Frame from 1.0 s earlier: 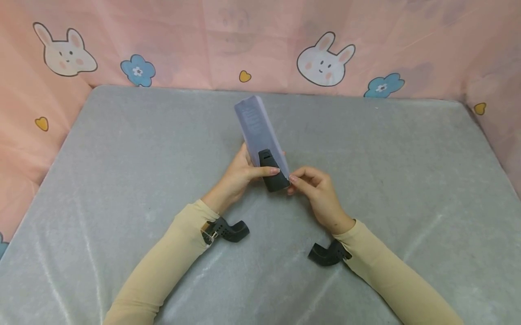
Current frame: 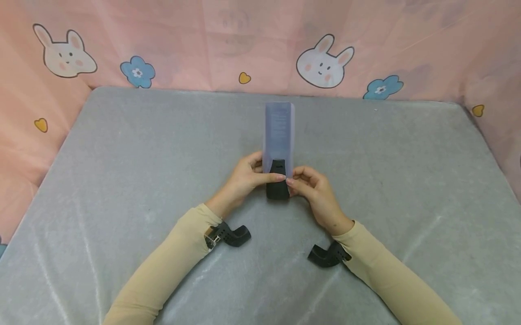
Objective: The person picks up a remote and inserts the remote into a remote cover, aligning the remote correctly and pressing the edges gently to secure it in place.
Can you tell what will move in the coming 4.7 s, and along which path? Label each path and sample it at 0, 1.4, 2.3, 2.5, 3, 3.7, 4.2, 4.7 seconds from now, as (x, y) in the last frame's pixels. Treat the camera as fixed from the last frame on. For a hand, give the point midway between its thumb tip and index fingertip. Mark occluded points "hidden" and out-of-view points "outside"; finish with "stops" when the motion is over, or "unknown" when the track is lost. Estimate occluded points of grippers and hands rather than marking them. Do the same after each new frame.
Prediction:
black remote control: (278, 170) (292, 169) stops
translucent purple remote cover: (278, 144) (300, 143) (295, 146) (293, 146) (293, 148) (292, 145) stops
left hand: (288, 167) (285, 169) (287, 173) (286, 174) (284, 175) (286, 178) (289, 181) (285, 176)
right hand: (294, 180) (304, 169) (302, 171) (301, 171) stops

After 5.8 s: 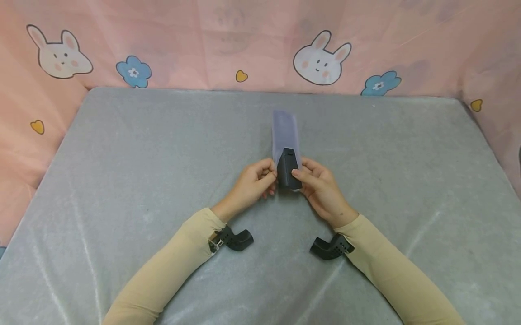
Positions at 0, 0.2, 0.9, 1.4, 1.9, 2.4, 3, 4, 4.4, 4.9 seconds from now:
translucent purple remote cover: (286, 144) (283, 144) (286, 141) (288, 140) (287, 139) (279, 140) (272, 147) stops

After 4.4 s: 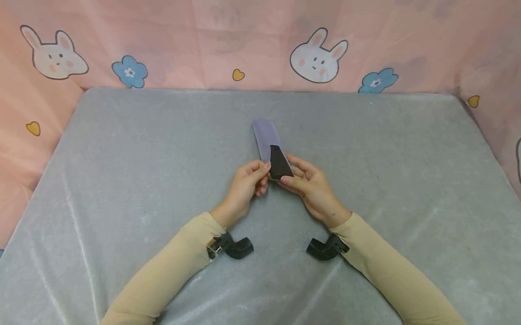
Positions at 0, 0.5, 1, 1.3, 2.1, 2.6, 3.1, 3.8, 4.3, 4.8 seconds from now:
black remote control: (278, 160) (280, 158) (281, 156) (279, 158) (271, 159) (265, 158) (264, 159) (267, 159) (271, 164) (271, 165)
translucent purple remote cover: (269, 144) (269, 143) (270, 144) (268, 144) (260, 141) (255, 134) (255, 135) (260, 136) (267, 141) (268, 143)
left hand: (277, 170) (277, 169) (285, 180) (281, 176) (276, 156) (272, 152) (274, 154) (277, 156) (279, 162) (280, 163)
right hand: (291, 166) (294, 161) (297, 163) (293, 166) (288, 169) (290, 174) (288, 176) (287, 177) (288, 180) (290, 183)

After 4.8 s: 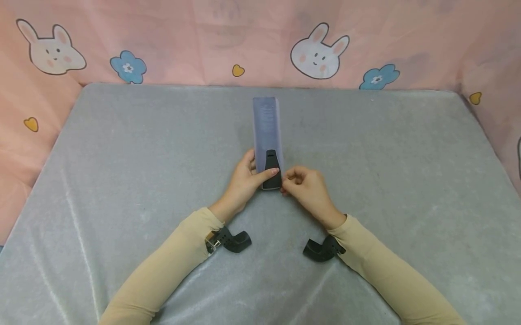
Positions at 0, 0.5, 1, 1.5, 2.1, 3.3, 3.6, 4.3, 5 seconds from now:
black remote control: (271, 162) (272, 163) (269, 160) (268, 160) (260, 153) (266, 153) (266, 152) (265, 155) (271, 158)
translucent purple remote cover: (268, 141) (268, 141) (265, 140) (262, 138) (248, 135) (255, 129) (257, 126) (259, 133) (267, 136)
left hand: (280, 160) (280, 160) (277, 157) (277, 158) (269, 152) (275, 152) (275, 151) (275, 152) (279, 156)

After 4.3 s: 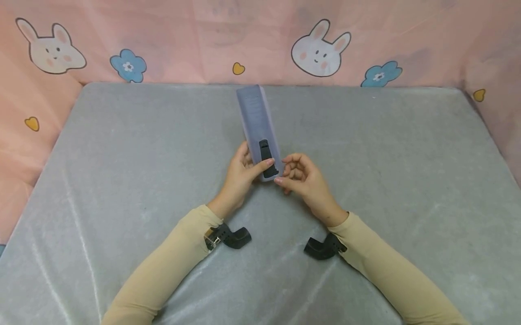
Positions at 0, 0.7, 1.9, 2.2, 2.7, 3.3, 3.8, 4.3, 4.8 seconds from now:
black remote control: (266, 153) (272, 156) (273, 158) (273, 158) (272, 157) (279, 164) (286, 173) (298, 167) (307, 167)
translucent purple remote cover: (260, 132) (268, 135) (270, 136) (269, 136) (267, 135) (279, 142) (290, 152) (303, 146) (303, 147)
left hand: (276, 151) (280, 154) (281, 156) (281, 156) (280, 155) (288, 162) (296, 172) (292, 172) (300, 192)
right hand: (287, 172) (287, 172) (289, 173) (288, 174) (288, 171) (296, 162) (296, 160) (307, 152) (312, 150)

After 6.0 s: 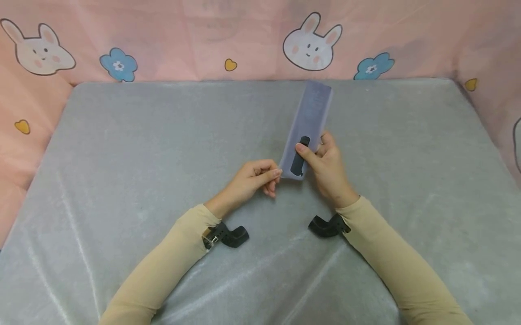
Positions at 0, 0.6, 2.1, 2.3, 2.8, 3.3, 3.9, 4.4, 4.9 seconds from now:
black remote control: (300, 154) (296, 156) (290, 165) (290, 168) (291, 169) (288, 168) (288, 168) (288, 167) (285, 175)
translucent purple remote cover: (307, 131) (302, 135) (296, 141) (294, 145) (294, 147) (294, 146) (294, 147) (295, 147) (299, 154)
left hand: (287, 178) (298, 184) (293, 174) (295, 179) (295, 183) (296, 189) stops
right hand: (308, 138) (303, 142) (300, 144) (298, 145) (299, 144) (297, 144) (297, 146) (298, 145) (308, 140)

